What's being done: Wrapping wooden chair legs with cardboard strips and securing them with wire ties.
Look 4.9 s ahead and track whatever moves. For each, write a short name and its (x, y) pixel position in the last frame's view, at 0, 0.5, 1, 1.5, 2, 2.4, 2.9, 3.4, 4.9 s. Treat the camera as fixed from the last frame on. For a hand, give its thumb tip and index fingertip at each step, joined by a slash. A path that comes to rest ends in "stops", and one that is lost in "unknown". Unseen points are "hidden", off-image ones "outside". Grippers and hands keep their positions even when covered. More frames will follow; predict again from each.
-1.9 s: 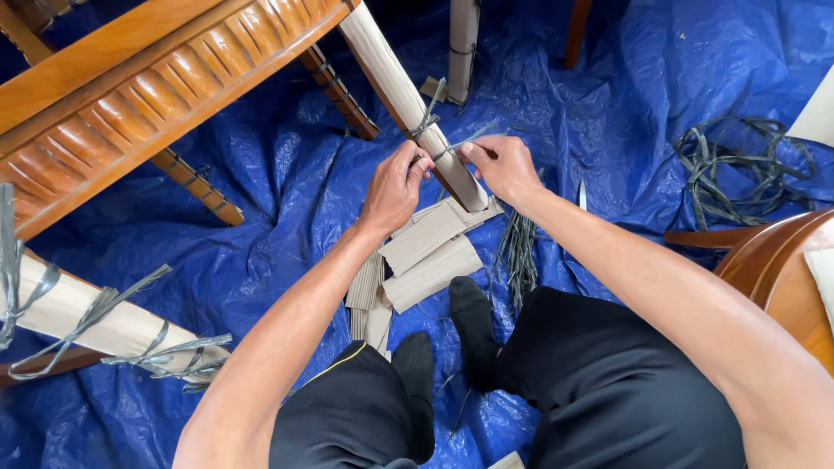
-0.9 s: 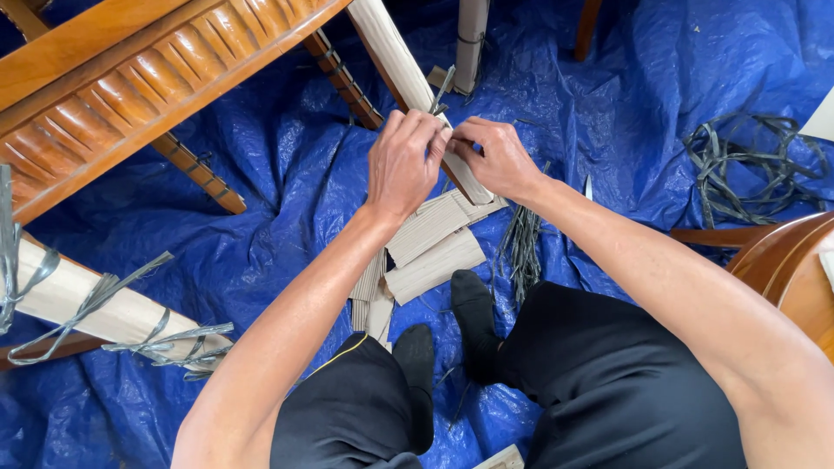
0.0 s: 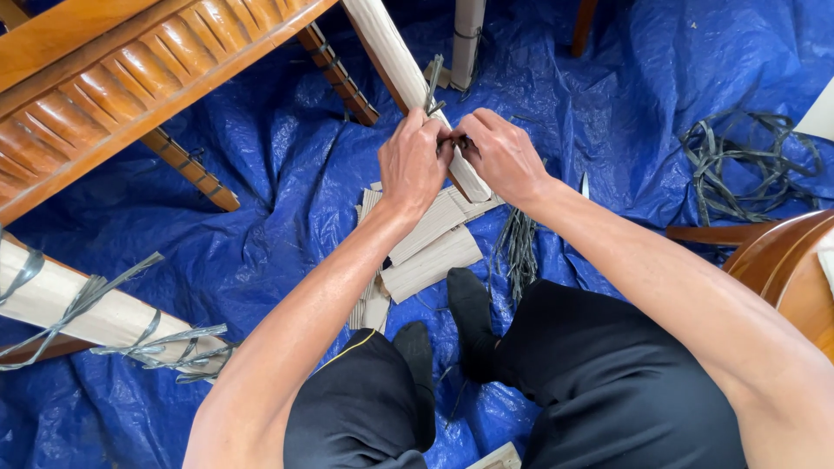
grey plastic tie strip: (453, 138) (454, 138) (452, 137) (457, 134) (437, 152) stops
grey plastic tie strip: hidden hidden hidden hidden hidden hidden (538, 229) (557, 133) (448, 171)
left hand: (449, 144)/(445, 139) (443, 136)/(452, 124) (440, 139)/(437, 137) (441, 139)/(442, 124) (381, 137)/(378, 126) (369, 141)/(367, 131) (375, 140)/(372, 124) (353, 200)/(344, 185) (402, 181)/(408, 182)
right hand: (462, 146)/(461, 137) (460, 139)/(465, 131) (462, 142)/(466, 138) (509, 152)/(521, 140) (546, 211)/(550, 208) (528, 239)/(543, 233) (541, 234)/(545, 238) (565, 139)/(562, 147) (463, 173)/(460, 169)

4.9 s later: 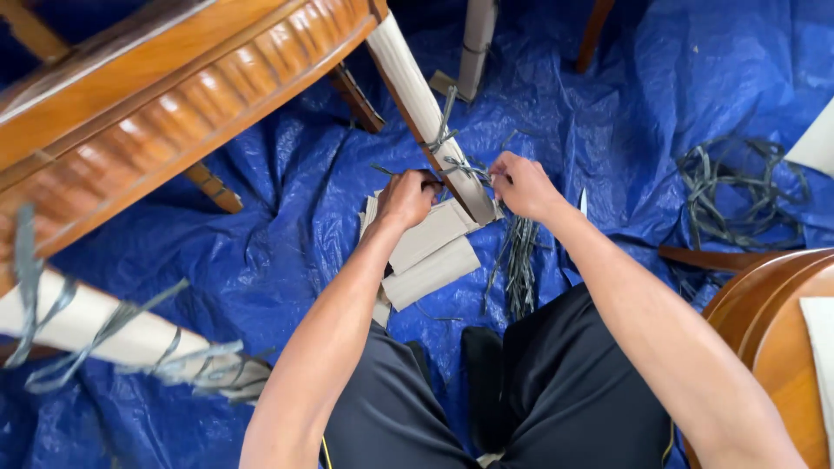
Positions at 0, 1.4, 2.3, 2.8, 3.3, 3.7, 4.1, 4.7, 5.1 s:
grey plastic tie strip: (480, 177) (510, 251) (497, 233) (490, 236) (491, 231) (499, 221) (497, 213) (497, 216) (516, 237)
left hand: (433, 188)/(438, 189) (493, 248)/(488, 251) (463, 201)/(460, 209) (468, 211)/(457, 211) (461, 200)/(467, 208) (440, 202)/(445, 204) (426, 197)/(429, 198) (434, 202)/(437, 203) (480, 215)/(479, 215)
right hand: (496, 179)/(491, 175) (497, 210)/(492, 200) (484, 212)/(478, 203) (484, 212)/(487, 204) (482, 210)/(485, 206) (504, 187)/(510, 192) (504, 180)/(512, 192) (489, 192)/(493, 193) (487, 200)/(484, 194)

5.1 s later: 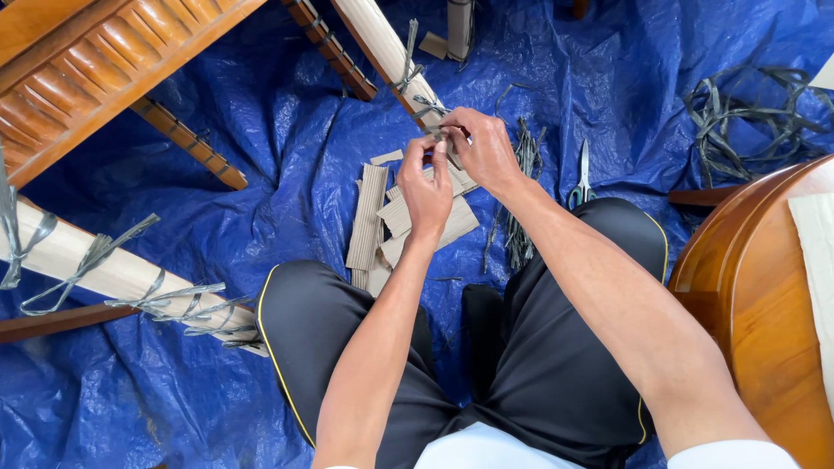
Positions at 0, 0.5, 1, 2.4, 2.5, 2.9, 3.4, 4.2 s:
grey plastic tie strip: (444, 134) (446, 129) (441, 135) (429, 141) (428, 139) (403, 91) stops
grey plastic tie strip: hidden hidden hidden hidden hidden hidden (522, 179) (502, 126)
left hand: (441, 141)/(442, 143) (440, 136)/(435, 134) (442, 145)/(444, 136) (429, 135)/(434, 143) (429, 135)/(433, 143) (416, 133)/(420, 137) (395, 139)/(393, 137) (429, 146)/(419, 120)
right hand: (451, 129)/(448, 124) (450, 127)/(451, 128) (449, 137)/(457, 139) (471, 134)/(475, 135) (475, 134)/(480, 135) (514, 127)/(519, 126) (516, 179)/(516, 178) (478, 115)/(472, 115)

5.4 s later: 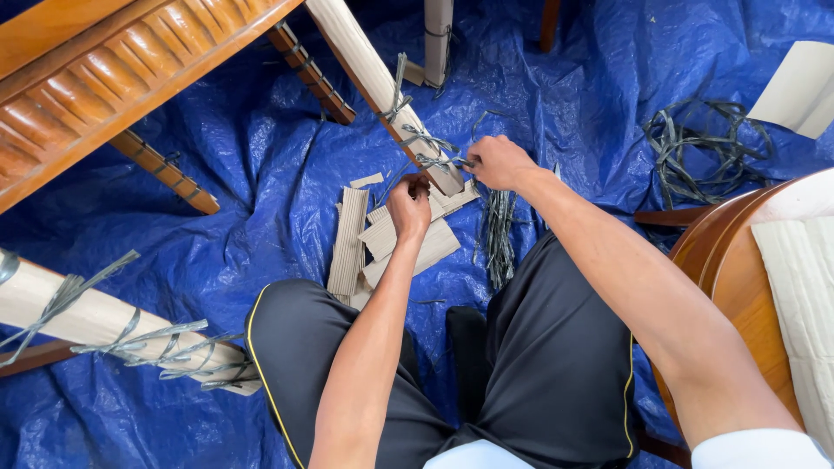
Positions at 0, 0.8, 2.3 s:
grey plastic tie strip: (456, 173) (433, 178) (441, 169)
left hand: (421, 185)/(423, 178) (425, 196)/(424, 201) (439, 170)/(439, 170)
right hand: (469, 167)/(467, 165) (473, 169)/(459, 162) (452, 173)/(448, 171)

